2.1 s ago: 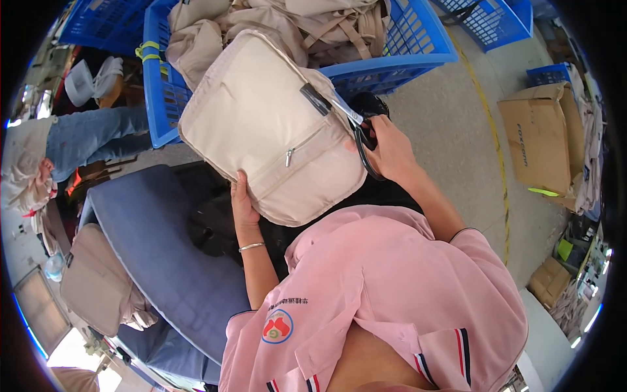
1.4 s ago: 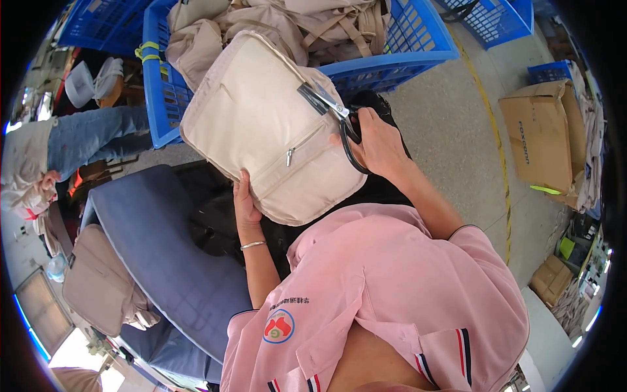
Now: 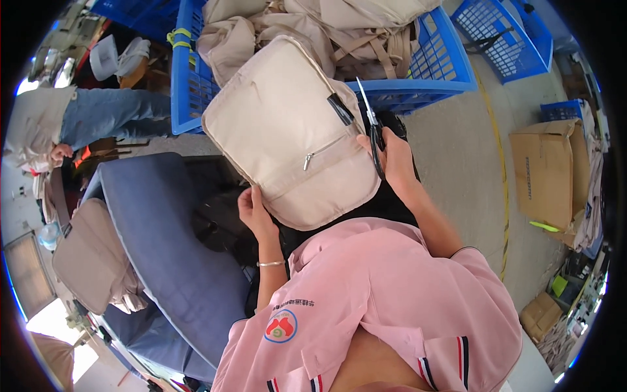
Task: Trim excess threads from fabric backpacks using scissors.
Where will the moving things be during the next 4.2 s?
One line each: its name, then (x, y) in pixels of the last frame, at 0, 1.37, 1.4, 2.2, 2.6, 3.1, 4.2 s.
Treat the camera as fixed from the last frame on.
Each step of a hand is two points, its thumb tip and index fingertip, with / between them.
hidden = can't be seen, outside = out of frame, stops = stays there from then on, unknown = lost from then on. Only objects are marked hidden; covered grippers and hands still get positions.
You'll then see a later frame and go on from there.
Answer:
beige fabric backpack: (290, 134) (286, 147) (288, 148) (297, 144) (293, 145) (296, 144) (302, 135)
black-handled scissors: (372, 120) (373, 62) (371, 64) (347, 121) (348, 118) (362, 119) (399, 102)
left hand: (257, 187)/(254, 183) (290, 90)/(285, 59) (300, 82)/(299, 52) (318, 101)/(310, 64) (319, 101)/(311, 61) (332, 102)/(323, 67) (261, 175)/(238, 174)
right hand: (355, 141)/(379, 149) (332, 90)/(347, 73) (331, 93)/(347, 76) (326, 148)/(361, 131) (330, 146)/(365, 134) (346, 146)/(381, 137) (383, 121)/(403, 130)

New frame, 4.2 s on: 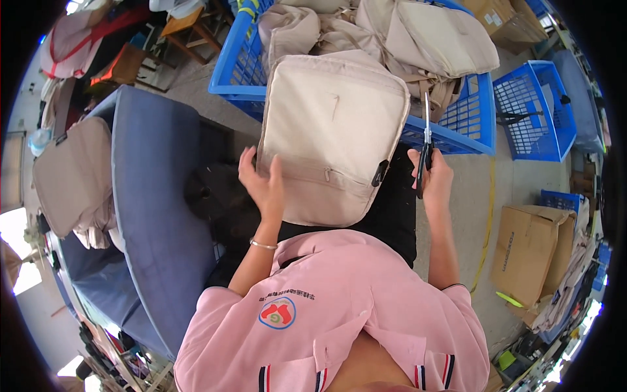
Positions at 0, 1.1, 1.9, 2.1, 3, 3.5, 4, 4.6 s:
beige fabric backpack: (331, 137) (330, 153) (338, 162) (339, 161) (332, 157) (340, 157) (339, 165) (345, 163)
black-handled scissors: (427, 140) (386, 202) (398, 183) (397, 173) (399, 113) (349, 218) (332, 241) (437, 158)
left hand: (279, 159)/(258, 150) (305, 92)/(309, 81) (382, 117)/(374, 124) (381, 119)/(376, 124) (316, 123)/(314, 110) (337, 169)/(341, 166) (321, 185)/(328, 177) (370, 117)/(368, 117)
right hand: (408, 151)/(421, 165) (365, 211)/(378, 205) (379, 194)/(393, 192) (376, 185)/(398, 185) (375, 128)/(389, 122) (369, 200)/(372, 204) (351, 226)/(355, 228) (411, 167)/(420, 170)

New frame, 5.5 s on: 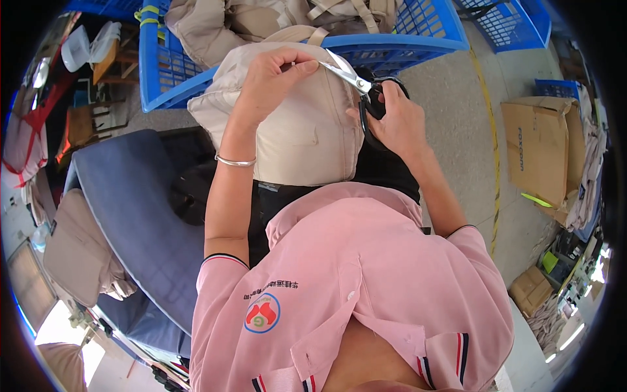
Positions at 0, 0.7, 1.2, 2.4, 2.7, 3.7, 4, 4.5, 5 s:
beige fabric backpack: (289, 118) (285, 118) (283, 118) (280, 120) (284, 118) (292, 114) (299, 101) (317, 92) (324, 91)
black-handled scissors: (365, 88) (371, 80) (368, 79) (366, 70) (353, 43) (398, 67) (370, 55) (389, 32) (410, 79)
left hand: (313, 68)/(314, 65) (315, 81)/(316, 59) (318, 80)/(311, 53) (312, 77)/(309, 55) (310, 86)/(303, 79) (264, 76)/(262, 74) (324, 47)/(317, 48) (346, 44)/(341, 40) (329, 44)/(323, 48)
right hand: (351, 112)/(382, 94) (365, 108)/(393, 79) (370, 105)/(394, 80) (369, 98)/(394, 76) (342, 77)/(355, 70) (375, 97)/(387, 85) (360, 72)/(378, 54) (371, 54)/(378, 48) (407, 103)/(426, 75)

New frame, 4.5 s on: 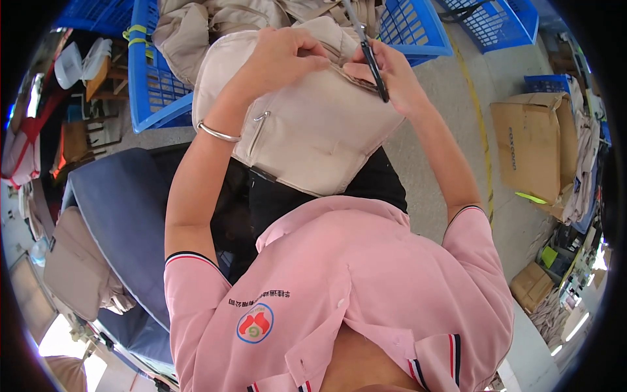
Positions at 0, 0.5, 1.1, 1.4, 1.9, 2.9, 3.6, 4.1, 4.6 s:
beige fabric backpack: (296, 111) (303, 110) (295, 109) (293, 107) (290, 107) (286, 112) (274, 124) (282, 90) (284, 93)
black-handled scissors: (365, 45) (390, 91) (365, 88) (363, 88) (358, 88) (383, 73) (383, 57) (392, 49) (401, 61)
left hand: (322, 62)/(318, 57) (305, 63)/(300, 67) (300, 66)/(297, 70) (297, 68)/(295, 73) (297, 69)/(296, 73) (283, 55)/(285, 55) unknown
right hand: (348, 69)/(356, 62) (388, 115)/(406, 85) (364, 111)/(388, 93) (361, 110)/(385, 91) (357, 110)/(382, 90) (365, 91)/(388, 88) (351, 67)/(360, 59) (369, 52)/(375, 50) (378, 67)/(383, 66)

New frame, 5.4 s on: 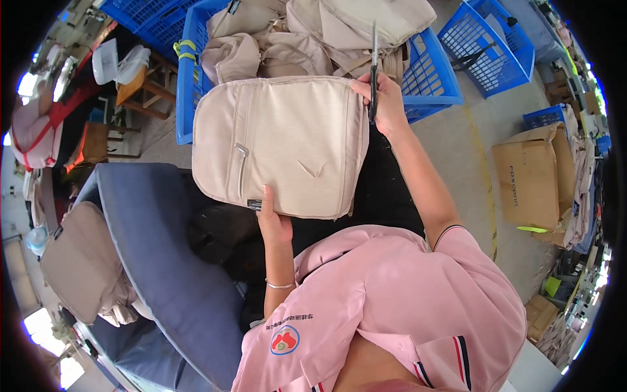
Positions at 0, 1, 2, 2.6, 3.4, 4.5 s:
beige fabric backpack: (281, 147) (288, 139) (294, 138) (294, 139) (293, 141) (286, 145)
black-handled scissors: (374, 67) (412, 93) (395, 125) (382, 117) (388, 119) (395, 117)
left hand: (268, 188)/(262, 177) (263, 184)/(270, 174) (274, 186)/(283, 176) (277, 189)/(284, 179) (278, 189)/(286, 181) (280, 193)/(279, 185)
right hand: (352, 86)/(359, 85) (390, 95)/(391, 99) (380, 138)/(393, 147) (364, 135)/(386, 140) (373, 139)/(395, 139) (393, 141)/(414, 131)

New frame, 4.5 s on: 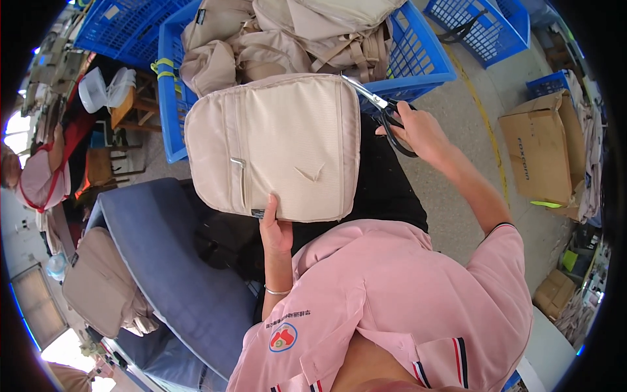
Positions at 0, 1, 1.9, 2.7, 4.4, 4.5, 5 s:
beige fabric backpack: (273, 147) (271, 155) (258, 161) (267, 156) (109, 294) (109, 292) (108, 284)
black-handled scissors: (381, 104) (376, 107) (365, 70) (387, 107) (369, 138) (375, 130) (344, 18)
left hand: (271, 197)/(272, 187) (263, 200)/(262, 190) (246, 204)/(241, 190) (202, 213)/(226, 178) (122, 269)/(102, 273) (124, 271)/(103, 275) (121, 290)/(116, 290)
right hand: (381, 131)/(404, 117) (377, 135)/(398, 112) (347, 101)/(356, 94) (367, 121)/(373, 121) (356, 165)/(363, 161) (361, 153)/(368, 150) (354, 27)/(360, 19)

